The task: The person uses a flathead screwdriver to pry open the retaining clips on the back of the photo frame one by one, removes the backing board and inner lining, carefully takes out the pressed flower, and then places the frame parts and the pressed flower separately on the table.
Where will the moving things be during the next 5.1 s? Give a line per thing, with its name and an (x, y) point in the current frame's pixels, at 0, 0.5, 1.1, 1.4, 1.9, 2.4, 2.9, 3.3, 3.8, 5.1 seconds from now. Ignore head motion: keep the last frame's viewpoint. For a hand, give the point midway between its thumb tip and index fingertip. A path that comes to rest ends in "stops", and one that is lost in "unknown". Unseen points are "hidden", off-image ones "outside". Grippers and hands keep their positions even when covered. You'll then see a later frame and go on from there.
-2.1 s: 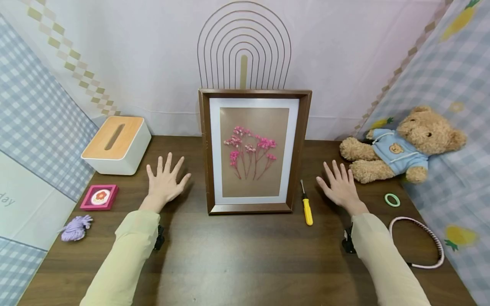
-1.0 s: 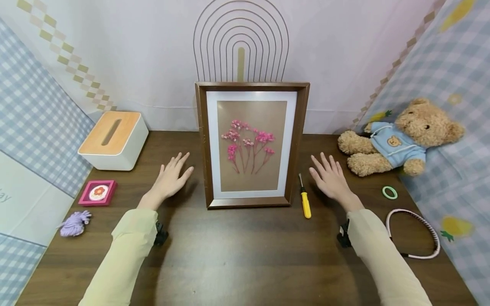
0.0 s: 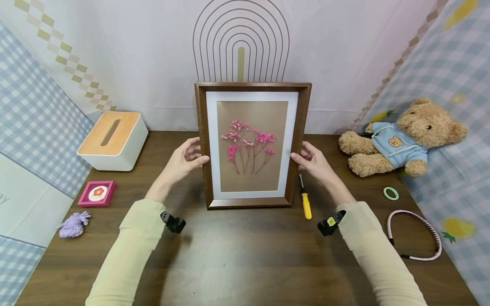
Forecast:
brown wooden photo frame: (250, 145) (252, 138) (256, 163) (255, 181) (249, 193) stops
yellow-handled flathead screwdriver: (305, 198) (305, 198) (305, 198) (305, 198) (305, 198) (305, 198) (305, 198) (305, 198) (309, 194) (260, 184)
left hand: (207, 148) (208, 143) (206, 163) (208, 175) (208, 184) stops
right hand: (297, 148) (299, 144) (295, 157) (299, 167) (289, 181) (288, 183) (291, 183) (308, 191) (312, 198) (269, 183)

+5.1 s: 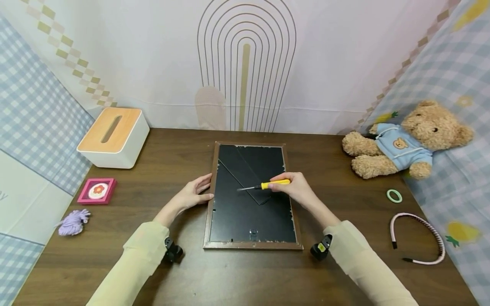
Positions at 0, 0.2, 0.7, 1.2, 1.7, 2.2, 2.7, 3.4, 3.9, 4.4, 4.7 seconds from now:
yellow-handled flathead screwdriver: (264, 185) (257, 195) (245, 205) (242, 205) (239, 203) (238, 202) (240, 201) (236, 200) (222, 197) stops
right hand: (272, 183) (264, 192) (252, 206) (250, 206) (244, 204) (243, 203) (245, 204) (238, 203) (227, 199) (218, 190) (210, 194)

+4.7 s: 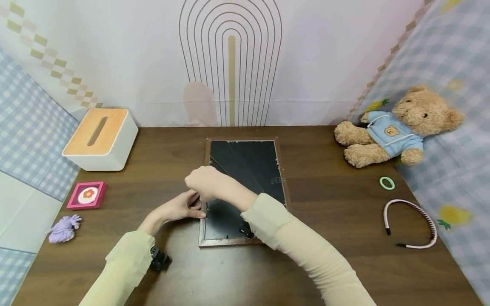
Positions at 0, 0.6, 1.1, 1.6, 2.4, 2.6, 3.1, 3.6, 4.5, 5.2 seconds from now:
yellow-handled flathead screwdriver: (212, 195) (217, 194) (207, 197) (206, 197) (235, 165) (234, 161) (228, 154) (225, 151) (221, 151) (214, 149)
left hand: (210, 199) (207, 195) (208, 196) (210, 198) (208, 166) stops
right hand: (203, 193) (219, 196) (208, 195) (208, 193) (237, 165) (235, 162) (231, 155) (228, 154) (223, 155) (218, 150)

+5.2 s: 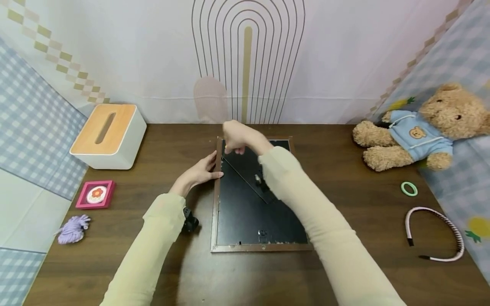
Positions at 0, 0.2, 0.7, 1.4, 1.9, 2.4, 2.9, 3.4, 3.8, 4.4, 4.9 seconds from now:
brown wooden photo frame: (258, 192) (258, 192) (257, 192) (257, 192) (258, 196) (261, 216) (261, 214) (264, 209) (266, 202) (274, 203) (273, 203)
yellow-handled flathead screwdriver: (226, 150) (236, 150) (240, 151) (246, 151) (278, 152) (288, 158) (284, 163) (286, 160) (283, 160) (264, 172) (246, 178)
left hand: (222, 161) (222, 161) (222, 161) (220, 162) (218, 172) (214, 187) (233, 157) (225, 165) (214, 182) (217, 187) (217, 180)
right hand: (229, 150) (236, 155) (221, 146) (245, 154) (279, 154) (291, 159) (287, 164) (288, 162) (286, 161) (266, 173) (249, 179)

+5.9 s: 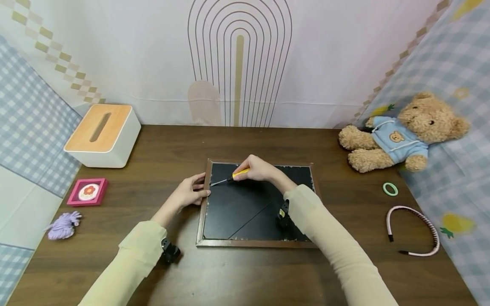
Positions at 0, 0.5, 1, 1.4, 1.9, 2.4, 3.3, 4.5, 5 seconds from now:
yellow-handled flathead screwdriver: (233, 177) (230, 176) (225, 174) (211, 175) (208, 176) (218, 173) (226, 172) (256, 161) (281, 167)
left hand: (210, 182) (210, 183) (210, 183) (210, 182) (211, 182) (211, 182) (210, 181) (210, 185) (204, 198)
right hand: (235, 178) (233, 181) (228, 179) (216, 170) (211, 167) (223, 175) (229, 176) (259, 163) (284, 170)

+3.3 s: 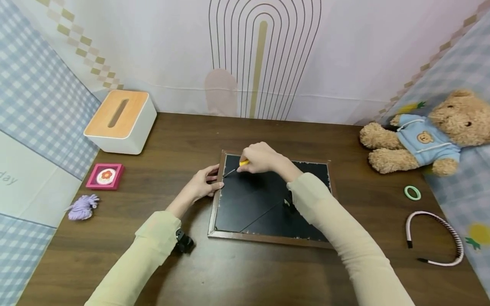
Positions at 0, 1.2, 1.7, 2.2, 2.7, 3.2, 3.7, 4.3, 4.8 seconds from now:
brown wooden photo frame: (275, 196) (277, 197) (274, 206) (274, 205) (273, 197) (267, 184) stops
yellow-handled flathead screwdriver: (240, 166) (272, 156) (298, 164) (288, 169) (279, 173) (270, 179) (255, 186) (247, 180) (229, 181)
left hand: (223, 174) (222, 178) (216, 191) (239, 166) (235, 173) (226, 193) (229, 185) stops
right hand: (243, 170) (275, 158) (301, 167) (291, 173) (283, 175) (274, 181) (258, 189) (249, 185) (232, 179)

